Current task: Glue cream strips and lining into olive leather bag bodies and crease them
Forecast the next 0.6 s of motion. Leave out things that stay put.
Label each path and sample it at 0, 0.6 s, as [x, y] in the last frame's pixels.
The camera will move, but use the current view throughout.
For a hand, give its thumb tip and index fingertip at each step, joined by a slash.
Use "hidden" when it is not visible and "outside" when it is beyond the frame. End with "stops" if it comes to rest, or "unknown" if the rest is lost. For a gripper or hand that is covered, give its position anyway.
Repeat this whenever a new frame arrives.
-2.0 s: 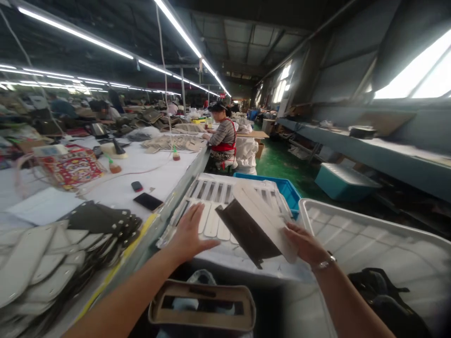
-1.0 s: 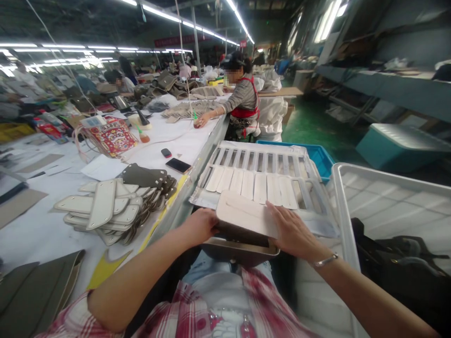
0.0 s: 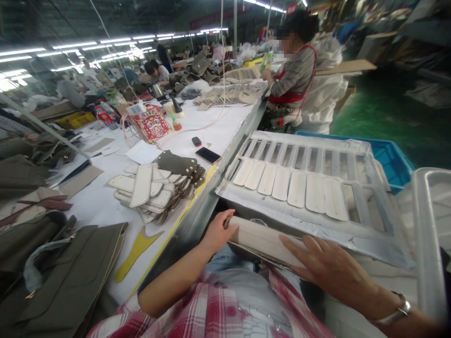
right hand: [295, 260]/[282, 237] [288, 266]/[275, 236]

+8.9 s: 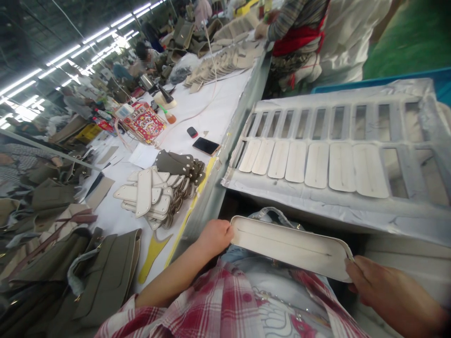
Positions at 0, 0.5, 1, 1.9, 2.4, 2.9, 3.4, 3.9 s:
open olive leather bag body: [288, 253] [288, 255] [279, 250] [271, 246] [271, 245] [270, 243] [272, 242] [275, 255]
cream strip with dark lining: [289, 247] [290, 248] [279, 244] [273, 243] [272, 243] [272, 242] [274, 241] [278, 245]
left hand: [231, 227]/[227, 237] [232, 225]/[229, 228] [239, 230]/[237, 228] [313, 285]/[332, 265] [312, 277]/[329, 264] [315, 293]/[328, 263] [316, 293]/[329, 263] [228, 218]/[228, 223]
right hand: [357, 280]/[348, 280] [363, 281]/[351, 280] [350, 265]/[355, 286] [345, 264]/[354, 285] [341, 257]/[353, 277] [345, 255]/[352, 269] [332, 249]/[351, 267] [328, 258]/[349, 272]

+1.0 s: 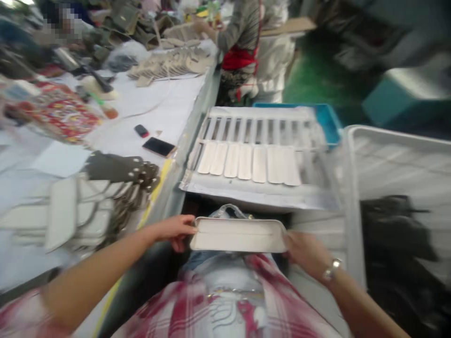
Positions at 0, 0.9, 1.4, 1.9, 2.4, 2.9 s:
left hand: [202, 231]/[200, 229] [264, 263]/[276, 242] [263, 257]/[274, 242] [266, 269]/[273, 241] [267, 269]/[274, 241] [190, 221]/[189, 226]
right hand: [286, 238]/[290, 253] [284, 238]/[290, 253] [281, 234]/[289, 247] [283, 232]/[288, 242] [275, 230]/[287, 240] [273, 237]/[286, 244]

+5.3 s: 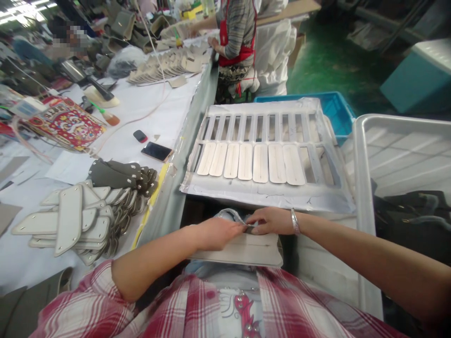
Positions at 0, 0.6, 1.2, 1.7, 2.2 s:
open olive leather bag body: [236, 247] [228, 242] [222, 243] [231, 238] [227, 250]
cream strip with dark lining: [238, 250] [230, 247] [224, 246] [232, 246] [227, 246]
right hand: [254, 232]/[246, 227] [221, 228]/[213, 227] [187, 228]/[189, 230] [247, 227]/[236, 219] [274, 270]/[269, 267]

